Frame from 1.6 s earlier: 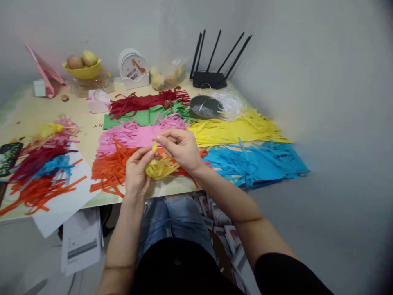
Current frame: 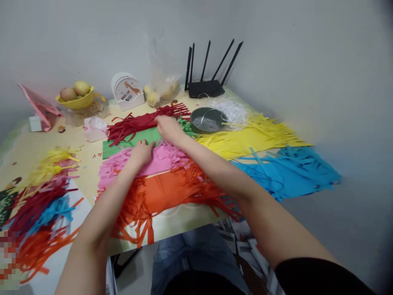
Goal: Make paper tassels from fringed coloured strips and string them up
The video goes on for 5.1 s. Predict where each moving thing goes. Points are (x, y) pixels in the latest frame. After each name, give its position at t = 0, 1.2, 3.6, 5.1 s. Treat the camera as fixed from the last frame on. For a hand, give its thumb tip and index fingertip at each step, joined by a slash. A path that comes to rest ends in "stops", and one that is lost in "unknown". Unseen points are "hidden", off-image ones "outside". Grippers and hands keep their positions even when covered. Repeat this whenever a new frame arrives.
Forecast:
green fringed paper strip: (140, 138) (152, 135) (71, 140) (183, 211)
left hand: (149, 149)/(154, 143) (151, 144)/(152, 144) (52, 144)/(47, 135) (133, 234)/(157, 237)
right hand: (162, 125)/(162, 122) (165, 139)/(162, 140) (136, 128)/(136, 129) (230, 189)/(216, 200)

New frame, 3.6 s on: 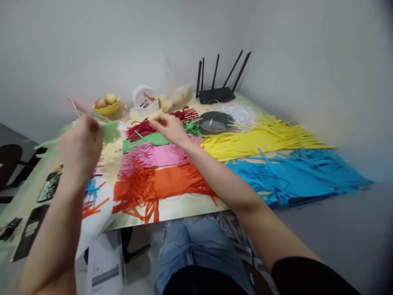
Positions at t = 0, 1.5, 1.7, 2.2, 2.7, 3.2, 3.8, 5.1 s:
green fringed paper strip: (106, 131) (173, 167) (174, 170) (175, 170) (172, 167) (173, 172) stops
left hand: (96, 131)/(93, 125) (142, 179)/(156, 180) (147, 193)/(158, 182) (165, 182)/(157, 176) (152, 170)/(150, 166) (153, 180)/(150, 189) (172, 183)/(167, 175) (162, 177)/(158, 172)
right hand: (149, 123)/(149, 125) (208, 158)/(197, 164) (206, 157)/(195, 165) (191, 166)/(178, 156) (196, 165)/(190, 163) (199, 164)/(198, 172) (191, 171)/(181, 169) (190, 168)/(183, 162)

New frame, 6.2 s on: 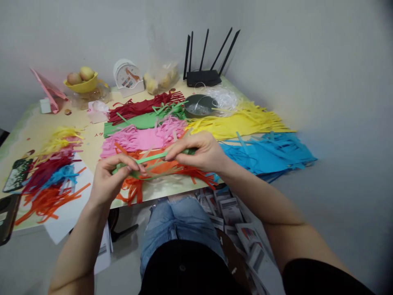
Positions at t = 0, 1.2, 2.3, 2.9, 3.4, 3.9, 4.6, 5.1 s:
green fringed paper strip: (152, 157) (174, 166) (165, 149) (159, 153) (155, 156) (150, 172) (141, 165) (144, 166)
left hand: (134, 165)/(136, 169) (144, 155)/(149, 152) (157, 138)/(156, 140) (155, 140)/(154, 140) (152, 145)/(151, 144) (147, 154)/(149, 153) (149, 158)/(148, 157) (149, 159)/(146, 159)
right hand: (173, 157)/(166, 162) (153, 162)/(153, 159) (194, 106)/(199, 102) (203, 101)/(201, 101) (153, 143)/(155, 142) (149, 152)/(151, 149) (149, 153)/(152, 152) (150, 159)/(150, 158)

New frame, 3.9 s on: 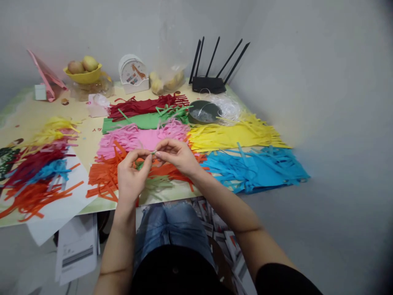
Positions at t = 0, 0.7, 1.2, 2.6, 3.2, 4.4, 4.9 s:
green fringed paper strip: (154, 179) (145, 170) (148, 171) (38, 129) (47, 125) stops
green fringed paper strip: hidden hidden hidden (140, 119) (151, 118) (150, 105) (105, 112)
left hand: (150, 157)/(151, 156) (152, 162)/(151, 161) (152, 163)/(148, 162) (81, 119)/(74, 124) (150, 130)/(151, 126) (130, 110)/(132, 108) (89, 99)/(90, 104)
right hand: (154, 156)/(155, 153) (154, 158)/(156, 156) (153, 163)/(153, 162) (159, 121)/(157, 122) (162, 125)/(160, 125) unknown

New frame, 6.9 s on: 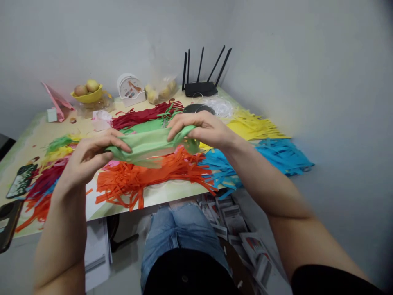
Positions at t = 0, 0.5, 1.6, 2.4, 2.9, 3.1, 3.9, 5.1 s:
green fringed paper strip: (150, 145) (151, 143) (150, 149) (151, 149) (149, 150) (153, 148) (152, 153) (178, 165)
left hand: (116, 153)/(127, 153) (134, 151)/(129, 152) (124, 161)/(130, 163) (131, 154)/(131, 149) (133, 157)/(132, 162) (139, 157)/(133, 154) (139, 158)/(138, 161) (148, 157)/(159, 154)
right hand: (180, 133)/(171, 144) (170, 139)/(167, 138) (179, 143)/(176, 150) (170, 145)/(165, 144) (166, 147)/(164, 149) (167, 145)/(161, 140) (169, 154)/(168, 153) (156, 158)/(157, 163)

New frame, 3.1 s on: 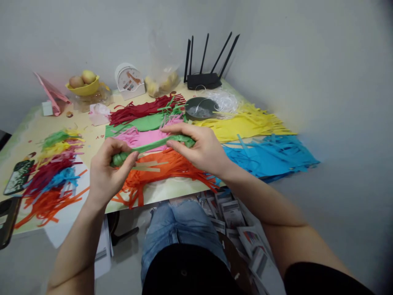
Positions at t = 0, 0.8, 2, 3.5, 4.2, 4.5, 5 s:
green fringed paper strip: (152, 146) (151, 151) (180, 163) (139, 163) (151, 179) stops
left hand: (138, 155)/(131, 152) (138, 157)/(136, 159) (148, 154)/(159, 152) (130, 147)/(128, 145) (146, 157)/(146, 157) (145, 161)/(146, 161) (147, 165)/(143, 164)
right hand: (168, 143)/(161, 136) (170, 153)/(169, 151) (156, 157)/(157, 161) (190, 105)/(187, 104) (148, 157)/(149, 154) (147, 160)/(146, 157) (146, 163)/(148, 160)

